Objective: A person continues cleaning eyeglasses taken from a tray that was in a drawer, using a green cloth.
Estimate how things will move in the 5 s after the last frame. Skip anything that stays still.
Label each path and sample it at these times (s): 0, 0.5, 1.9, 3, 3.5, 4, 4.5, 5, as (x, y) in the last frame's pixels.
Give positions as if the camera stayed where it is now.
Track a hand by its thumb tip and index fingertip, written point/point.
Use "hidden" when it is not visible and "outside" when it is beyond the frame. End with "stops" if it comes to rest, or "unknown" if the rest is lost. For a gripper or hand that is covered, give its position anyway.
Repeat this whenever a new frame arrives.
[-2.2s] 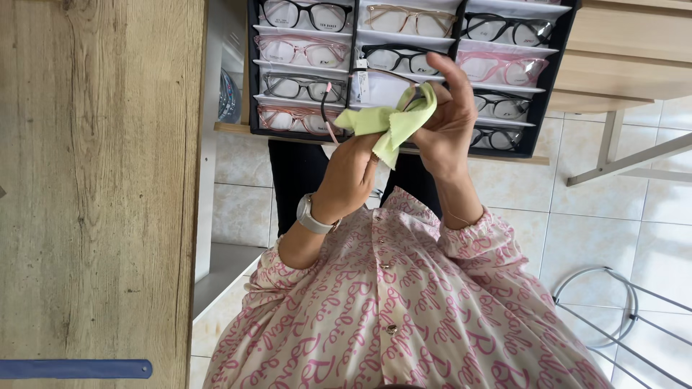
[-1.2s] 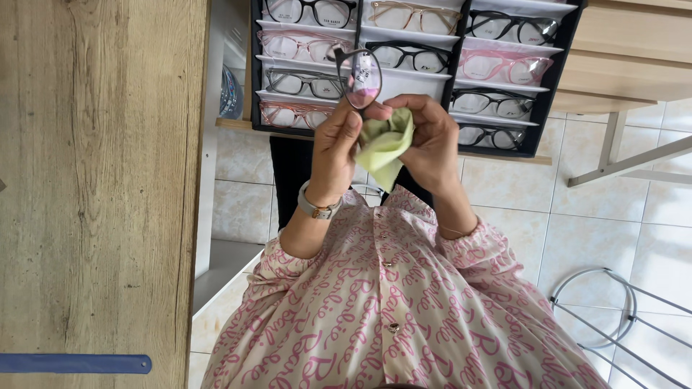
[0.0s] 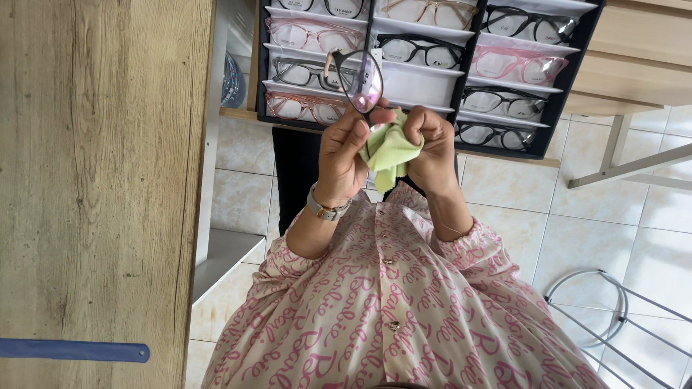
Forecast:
pink and black eyeglasses: (365, 97) (367, 96) (324, 138) (375, 163) (367, 132) (368, 132) (370, 130) (368, 125)
green cleaning cloth: (390, 150) (388, 147) (392, 68) (472, 151) (437, 155) (441, 150) (438, 149) (428, 161)
white price tag on a string: hidden hidden hidden (429, 143) (395, 135) (398, 133) (410, 138) (421, 144)
left hand: (360, 123)/(384, 115) (360, 121)/(387, 123) (343, 154)/(324, 156) (375, 168)/(363, 165) (376, 140)/(360, 137) (377, 142)/(360, 139) (375, 141)/(362, 138) (369, 137)/(358, 138)
right hand: (388, 136)/(414, 146) (389, 134)/(412, 145) (374, 46)/(383, 48) (443, 151)/(422, 143) (412, 143)/(413, 130) (420, 137)/(431, 131) (417, 139)/(425, 131) (450, 139)/(445, 138)

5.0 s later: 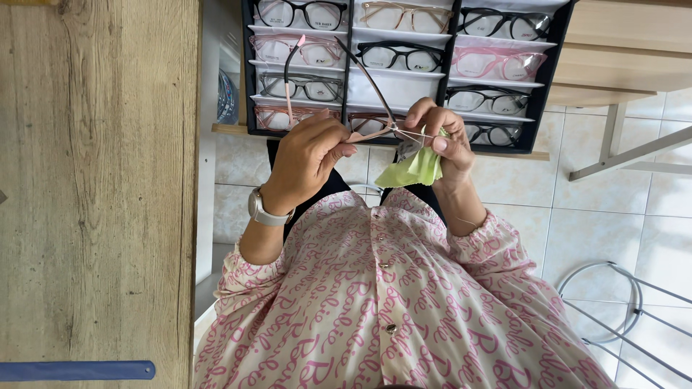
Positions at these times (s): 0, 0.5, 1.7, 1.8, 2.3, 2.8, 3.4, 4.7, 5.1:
pink and black eyeglasses: (355, 134) (348, 123) (342, 192) (345, 154) (376, 117) (374, 126) (370, 120) (370, 123) (368, 126)
green cleaning cloth: (416, 165) (416, 162) (447, 93) (449, 101) (432, 122) (427, 129) (413, 141) (413, 137) (406, 136)
white price tag on a string: (409, 149) (395, 154) hidden hidden hidden hidden hidden (383, 120) (383, 124)
left hand: (356, 145)/(346, 147) (360, 134)/(341, 132) (319, 233)/(331, 217) (330, 188)/(341, 194) (384, 133)/(369, 120) (391, 139)/(384, 129) (390, 135)/(381, 131) (355, 116)/(359, 121) (356, 116)/(353, 121)
right hand: (436, 143)/(432, 142) (418, 112)/(409, 117) (439, 56)/(442, 60) (440, 59)/(441, 64) (419, 93)/(419, 90) (398, 100)/(402, 99) (385, 126)/(389, 120) (384, 132)/(390, 110) (379, 123)/(381, 115)

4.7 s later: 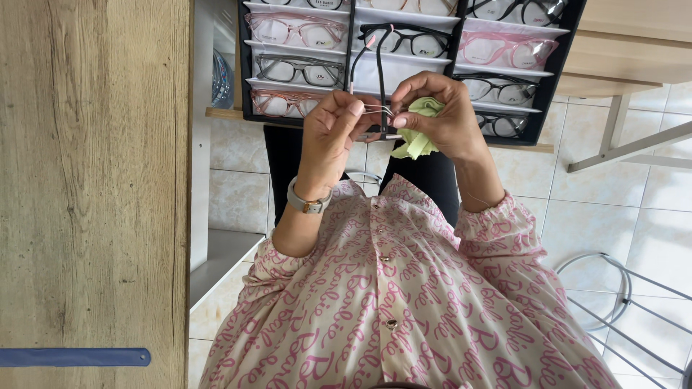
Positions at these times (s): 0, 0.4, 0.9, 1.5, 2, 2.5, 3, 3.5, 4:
pink and black eyeglasses: (373, 113) (371, 116) (377, 126) (382, 130) (385, 127) (384, 132) stops
green cleaning cloth: (418, 129) (411, 127) (405, 133) (411, 134) (419, 105) (395, 78) stops
white price tag on a string: (387, 110) (387, 114) (396, 109) (394, 110) (379, 91) (400, 99) (402, 107) (401, 111) (391, 114)
left hand: (357, 105)/(361, 111) (359, 106)/(355, 110) (363, 112)/(361, 114) (370, 115)/(358, 111) (373, 106)/(366, 97) (373, 109)/(355, 102) (372, 116)/(361, 116) (367, 117)/(347, 119) (363, 120)/(351, 119)
right hand: (388, 123)/(395, 100) (383, 114)/(385, 104) (386, 115)/(403, 101) (392, 113)/(401, 106) (403, 91)/(392, 84) (402, 98)/(404, 93) (397, 105)/(406, 101) (397, 107)/(415, 98) (392, 118)/(409, 106)

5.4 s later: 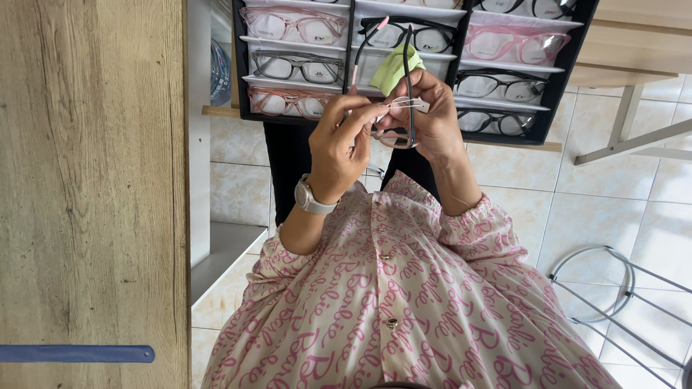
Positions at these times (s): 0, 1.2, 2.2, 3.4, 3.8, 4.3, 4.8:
white price tag on a string: (409, 105) (396, 105) (384, 101) (383, 92) (419, 75) (412, 70) (428, 79)
left hand: (367, 111)/(384, 106) (369, 109)/(371, 114) (368, 99)/(364, 101) (364, 87)/(343, 81) (419, 146)/(381, 111) (423, 129)/(417, 128) (423, 138)/(412, 90)
right hand: (387, 106)/(402, 97) (389, 108)/(399, 94) (422, 100)/(422, 78) (408, 111)/(397, 107) (433, 80)/(427, 80) (426, 96)/(420, 89) (442, 96)/(431, 77)

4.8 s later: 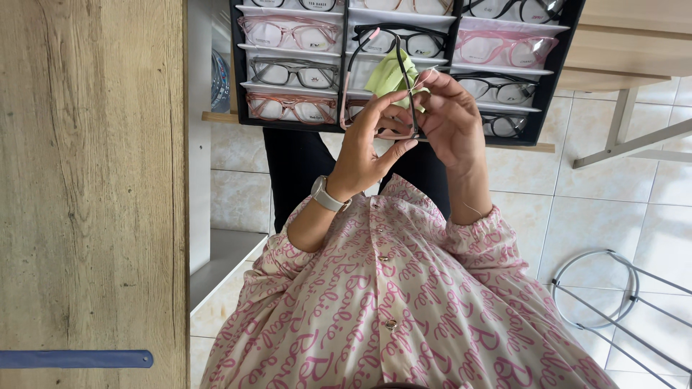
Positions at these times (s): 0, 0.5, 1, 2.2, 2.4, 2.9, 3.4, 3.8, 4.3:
left hand: (416, 139)/(403, 93) (418, 140)/(411, 96) (419, 141)/(410, 105) (415, 138)/(404, 100) (416, 138)/(406, 102) (415, 138)/(407, 108) (414, 138)/(405, 111) (413, 134)/(404, 118) (409, 134)/(403, 117)
right hand: (434, 98)/(423, 80) (416, 95)/(422, 93) (418, 96)/(420, 101) (412, 91)/(414, 93) (417, 95)/(416, 96) (417, 95)/(417, 97) (421, 110)/(422, 113) (417, 105)/(418, 106) (405, 127)/(409, 123)

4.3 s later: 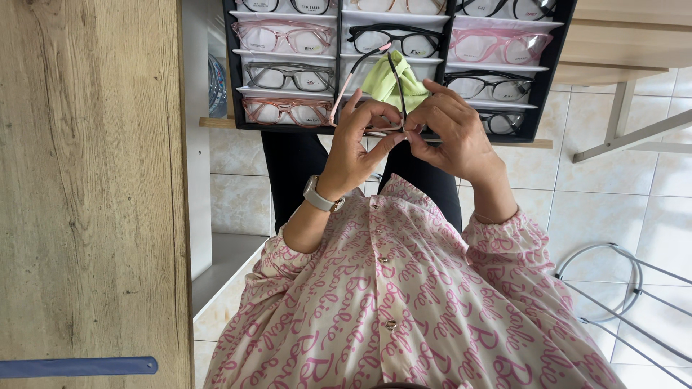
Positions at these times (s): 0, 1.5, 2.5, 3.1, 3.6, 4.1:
pink and black eyeglasses: (374, 123) (359, 128) (370, 116) (353, 120) (343, 128) (339, 133)
white price tag on a string: hidden (404, 122) (391, 143) (399, 141) (418, 147) hidden
left hand: (404, 136)/(399, 120) (405, 138)/(411, 133) (394, 141)/(386, 134) (392, 132)/(386, 127) (379, 147)/(379, 154) (373, 137)/(331, 118)
right hand: (401, 129)/(405, 125) (404, 155)/(412, 149) (397, 146)/(401, 137) (406, 145)/(400, 139) (396, 144)/(395, 121) (383, 138)/(365, 124)

